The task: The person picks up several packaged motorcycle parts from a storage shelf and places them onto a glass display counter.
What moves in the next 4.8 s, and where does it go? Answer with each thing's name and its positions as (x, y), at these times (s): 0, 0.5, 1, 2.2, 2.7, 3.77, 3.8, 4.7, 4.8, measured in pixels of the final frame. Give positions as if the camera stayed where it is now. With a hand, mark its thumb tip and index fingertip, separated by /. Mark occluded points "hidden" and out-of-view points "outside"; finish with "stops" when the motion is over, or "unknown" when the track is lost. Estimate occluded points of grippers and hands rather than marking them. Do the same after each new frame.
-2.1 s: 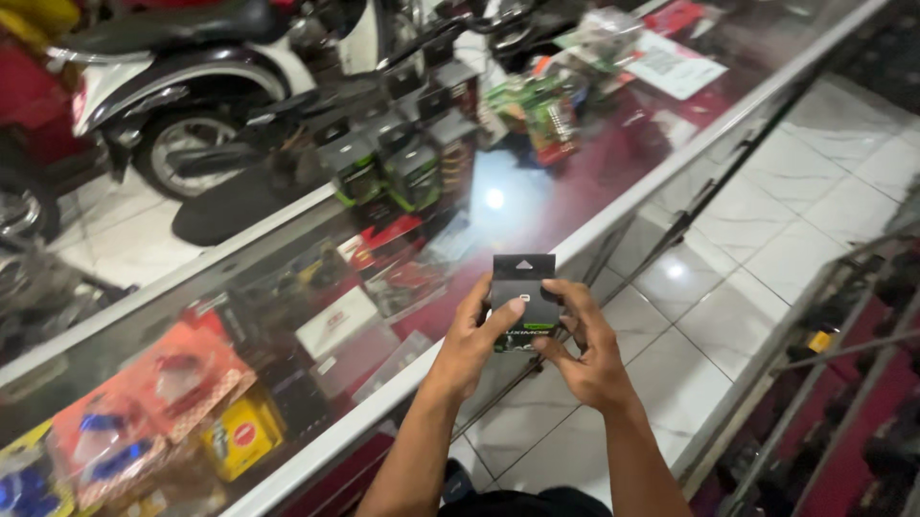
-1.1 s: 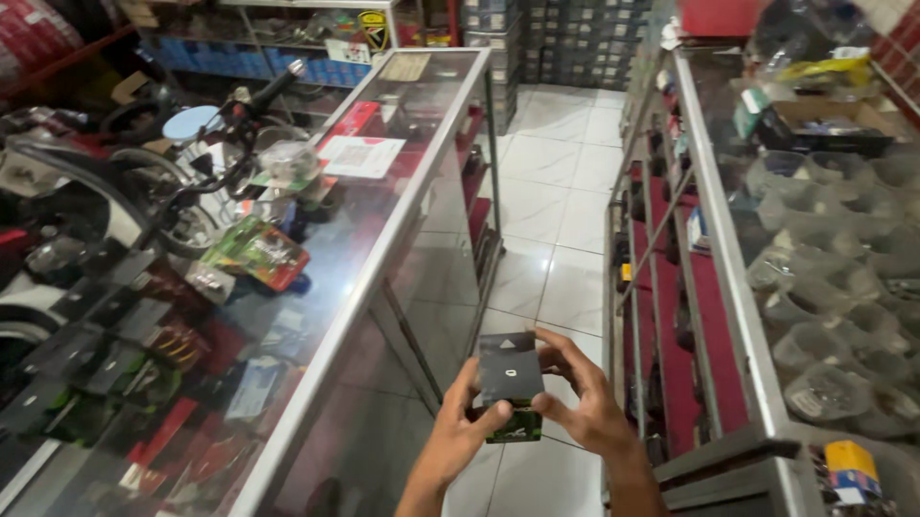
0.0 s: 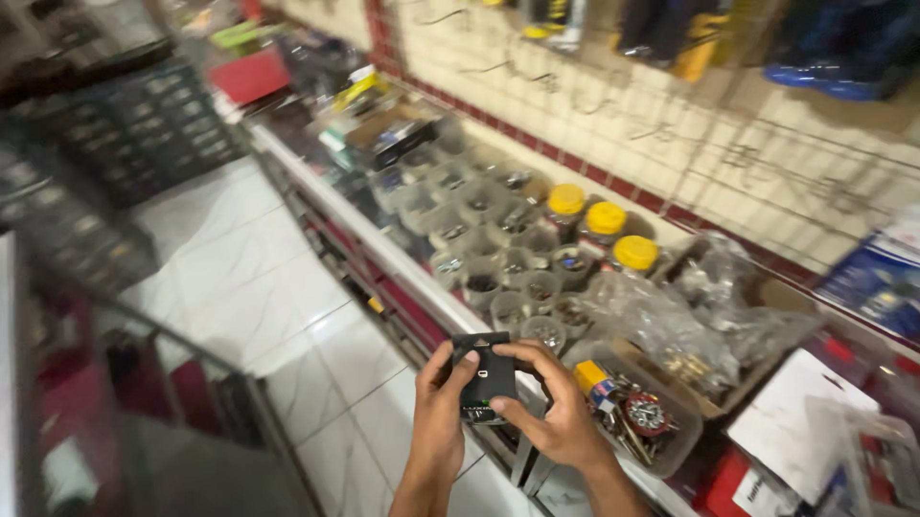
black and green Luximos box: (483, 378) (587, 343) (841, 285) (864, 192) (884, 178) (863, 190) (863, 191) (785, 249) (785, 249)
left hand: (473, 356)/(480, 345) (585, 316)/(591, 313) (835, 267)/(836, 209) (844, 208)/(869, 167) (867, 181)/(888, 155) (830, 203)/(854, 171) (830, 205)/(853, 172) (556, 334)/(547, 290) (526, 348)/(513, 308)
right hand: (493, 404)/(497, 353) (590, 373)/(619, 327) (842, 310)/(893, 263) (813, 216)/(902, 186) (788, 204)/(895, 167) (786, 220)/(875, 175) (787, 223)/(875, 177) (574, 344)/(571, 296) (541, 353)/(538, 310)

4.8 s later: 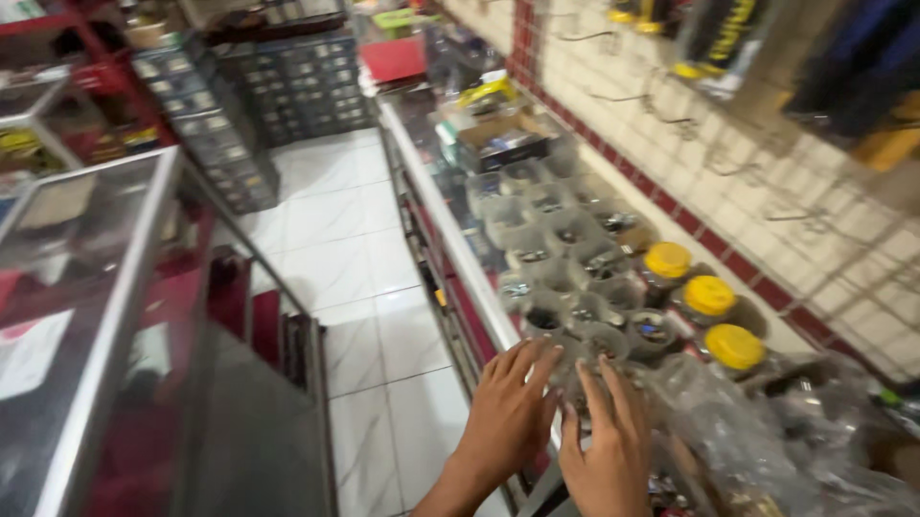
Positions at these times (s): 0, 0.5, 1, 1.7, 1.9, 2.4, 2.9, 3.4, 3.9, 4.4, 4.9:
left hand: (556, 396)/(556, 350) (362, 503)/(344, 458) outside outside outside unknown
right hand: (571, 408)/(582, 362) (375, 505)/(371, 456) outside outside outside outside outside outside outside outside outside

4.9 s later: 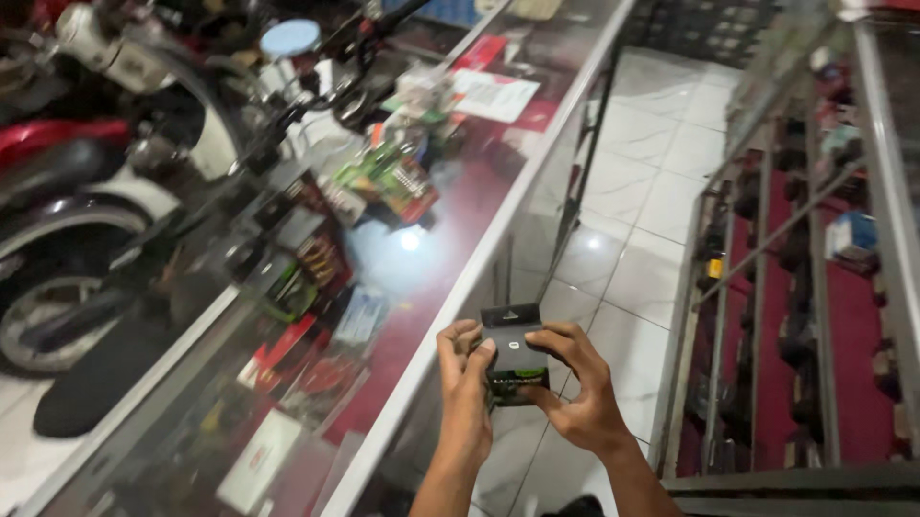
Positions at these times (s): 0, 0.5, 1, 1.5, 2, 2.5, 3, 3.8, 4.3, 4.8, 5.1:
black and green Luximos box: (513, 355) (684, 333) outside outside outside outside outside outside outside outside outside
left hand: (484, 344)/(475, 324) (653, 313)/(666, 306) outside outside outside outside outside outside outside outside outside
right hand: (516, 395)/(529, 337) (682, 356)/(703, 313) outside outside outside outside outside outside outside outside outside

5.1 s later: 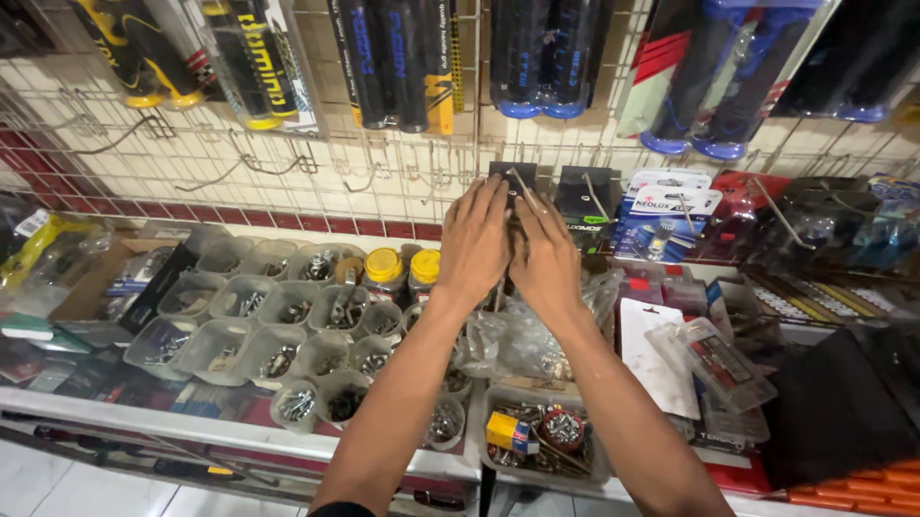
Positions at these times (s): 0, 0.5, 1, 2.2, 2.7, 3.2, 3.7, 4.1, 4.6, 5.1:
left hand: (503, 221)/(501, 184) (512, 261)/(505, 214) (513, 340)/(497, 297) outside outside unknown
right hand: (520, 234)/(521, 197) (532, 277)/(530, 233) (538, 344)/(526, 300) outside outside unknown

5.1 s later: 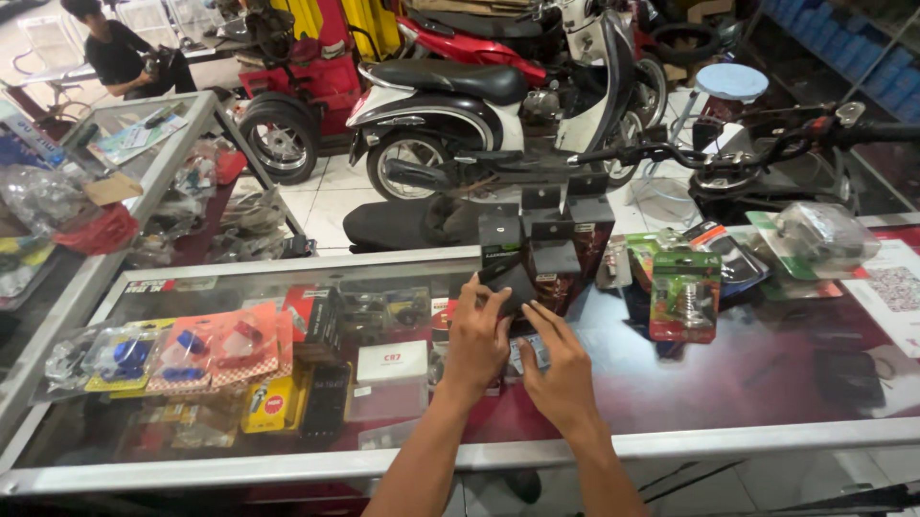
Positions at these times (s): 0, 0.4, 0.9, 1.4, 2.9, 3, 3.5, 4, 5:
black and green Luximos box: (507, 287) (507, 316) (512, 330) (548, 382) outside outside outside outside hidden
left hand: (507, 320)/(507, 289) (505, 342)/(498, 301) (522, 360)/(497, 308) (552, 431)/(544, 356) outside outside outside outside unknown
right hand: (522, 342)/(526, 306) (529, 345)/(540, 306) (525, 365)/(533, 321) (561, 422)/(593, 370) outside outside outside unknown

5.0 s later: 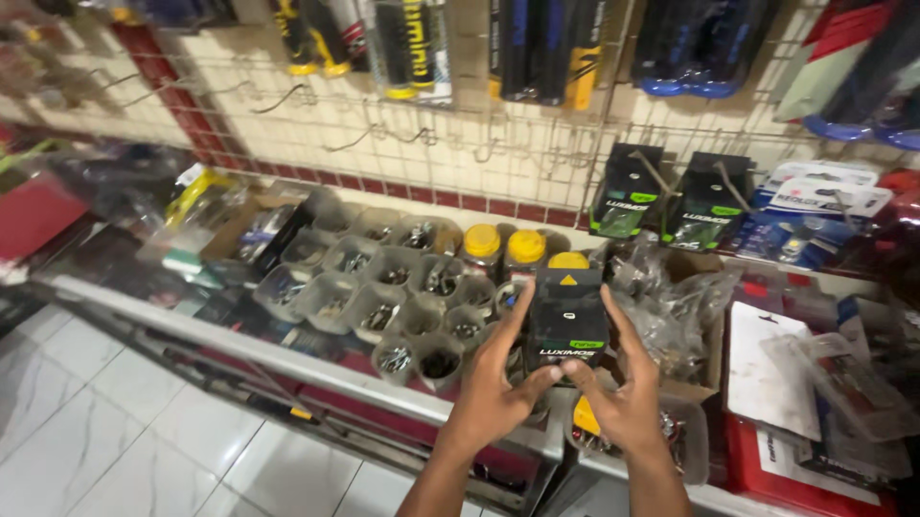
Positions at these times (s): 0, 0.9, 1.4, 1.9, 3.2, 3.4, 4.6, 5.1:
black and green Luximos box: (627, 192) (627, 192) (627, 192) (634, 186) (649, 222) (653, 229) (727, 242) (715, 223)
black and green Luximos box: (566, 322) (529, 268) (522, 281) stops
left hand: (564, 371)/(529, 280) (544, 290)/(520, 243) (517, 295)/(500, 237) (522, 253)/(491, 197) (701, 172)/(670, 119) (703, 170)/(674, 120) (759, 179)/(765, 168) (733, 180)/(751, 157)
right hand: (563, 359)/(602, 290) (637, 267)/(650, 230) (616, 224)/(648, 195) (584, 178)/(658, 149) (642, 224)/(720, 195) (646, 231)/(726, 202) (712, 244)/(801, 222) (701, 220)/(783, 199)

